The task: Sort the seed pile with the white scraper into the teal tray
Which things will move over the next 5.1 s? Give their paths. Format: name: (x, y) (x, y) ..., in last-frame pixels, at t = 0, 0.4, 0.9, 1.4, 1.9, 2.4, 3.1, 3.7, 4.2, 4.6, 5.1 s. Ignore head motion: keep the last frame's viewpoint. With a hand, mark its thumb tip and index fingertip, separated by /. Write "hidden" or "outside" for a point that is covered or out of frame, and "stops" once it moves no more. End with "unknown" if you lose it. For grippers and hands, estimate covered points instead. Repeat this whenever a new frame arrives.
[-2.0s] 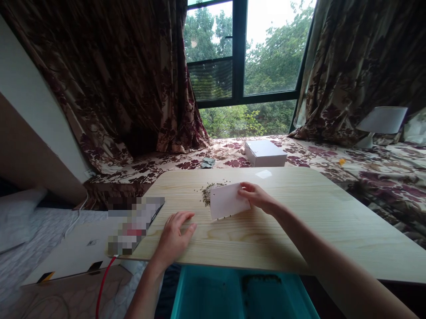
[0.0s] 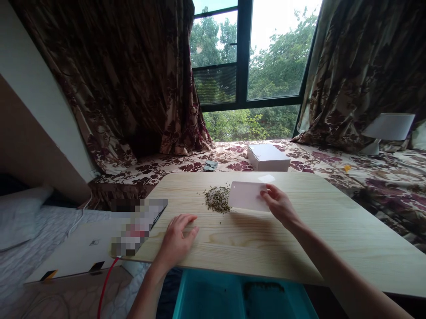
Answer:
white plastic scraper: (250, 197) (252, 199) (252, 200) (250, 201) (250, 200) (247, 199) (245, 203) (241, 211) (246, 228) (263, 258) (255, 197)
right hand: (259, 190)/(257, 188) (261, 192)/(260, 189) (263, 193)/(260, 191) (261, 193)/(257, 189) (259, 193)/(257, 190) (257, 192)/(254, 189) (252, 195)/(250, 192) (247, 201)/(246, 199) (252, 212)/(249, 211) (267, 230)/(265, 230) (266, 192)/(264, 189)

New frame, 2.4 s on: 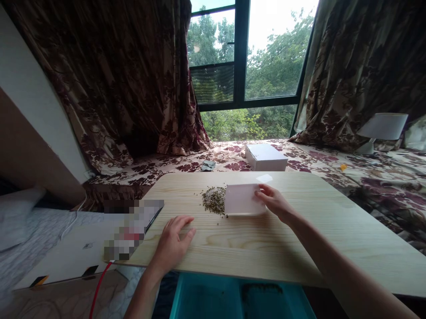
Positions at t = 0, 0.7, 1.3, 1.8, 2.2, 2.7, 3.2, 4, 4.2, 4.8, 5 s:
white plastic scraper: (245, 199) (242, 204) (239, 212) (244, 229) (260, 260) (253, 197) (247, 203) (248, 203) stops
right hand: (254, 192)/(252, 189) (249, 196)/(248, 192) (245, 201)/(243, 199) (249, 213)/(247, 212) (265, 231)/(263, 230) (263, 192)/(262, 189) (258, 195)/(256, 192) (260, 197)/(258, 192) (258, 198)/(256, 193) (261, 199)/(258, 193) (263, 198)/(259, 193)

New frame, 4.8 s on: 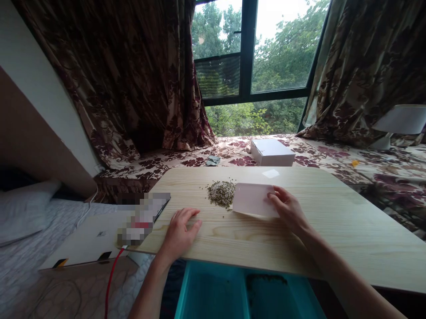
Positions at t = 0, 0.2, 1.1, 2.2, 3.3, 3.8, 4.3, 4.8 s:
white plastic scraper: (256, 200) (257, 198) (253, 199) (253, 202) (240, 199) (237, 200) (236, 208) (246, 239)
right hand: (268, 194)/(265, 188) (270, 193)/(266, 188) (265, 193)/(263, 188) (265, 194)/(262, 190) (252, 191)/(248, 188) (247, 191)/(244, 190) (245, 197)/(243, 197) (252, 218)/(252, 219)

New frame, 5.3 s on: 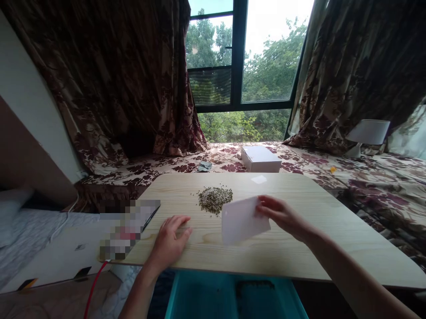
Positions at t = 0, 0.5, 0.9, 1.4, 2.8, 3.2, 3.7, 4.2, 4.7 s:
white plastic scraper: (244, 220) (239, 201) (237, 204) (239, 206) (234, 207) (233, 207) (232, 205) (216, 206) (214, 211)
right hand: (256, 208)/(253, 206) (251, 196)/(248, 193) (250, 198)/(247, 195) (251, 199)/(248, 195) (246, 200)/(244, 195) (245, 200)/(241, 196) (244, 199)/(241, 197) (226, 198)/(225, 198) (222, 201)/(222, 202)

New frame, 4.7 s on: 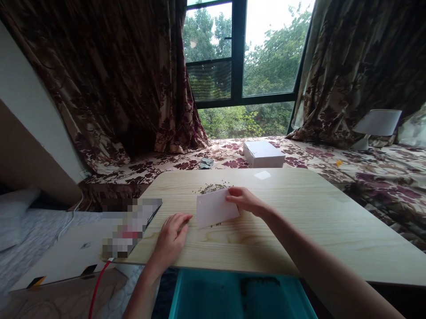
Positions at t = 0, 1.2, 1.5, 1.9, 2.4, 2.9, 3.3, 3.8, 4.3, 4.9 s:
white plastic scraper: (217, 208) (249, 190) (251, 193) (253, 196) (251, 199) stops
right hand: (225, 199)/(225, 200) (260, 187)/(259, 185) (261, 189)/(260, 186) (263, 191)/(261, 188) (263, 193)/(261, 189) stops

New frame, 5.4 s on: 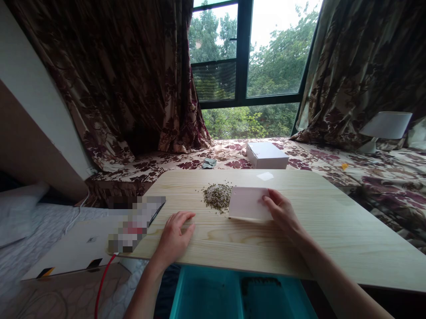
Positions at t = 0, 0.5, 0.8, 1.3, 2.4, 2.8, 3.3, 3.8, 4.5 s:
white plastic scraper: (251, 203) (246, 204) (243, 206) (262, 246) (249, 214) (242, 228) (234, 245) (259, 195) (256, 196)
right hand: (262, 196)/(259, 193) (259, 197)/(256, 194) (253, 198)/(250, 193) (262, 217)/(258, 216) (261, 207)/(261, 205) (253, 218)/(252, 215) (251, 232)/(248, 224) (270, 189)/(269, 184) (266, 188)/(266, 185)

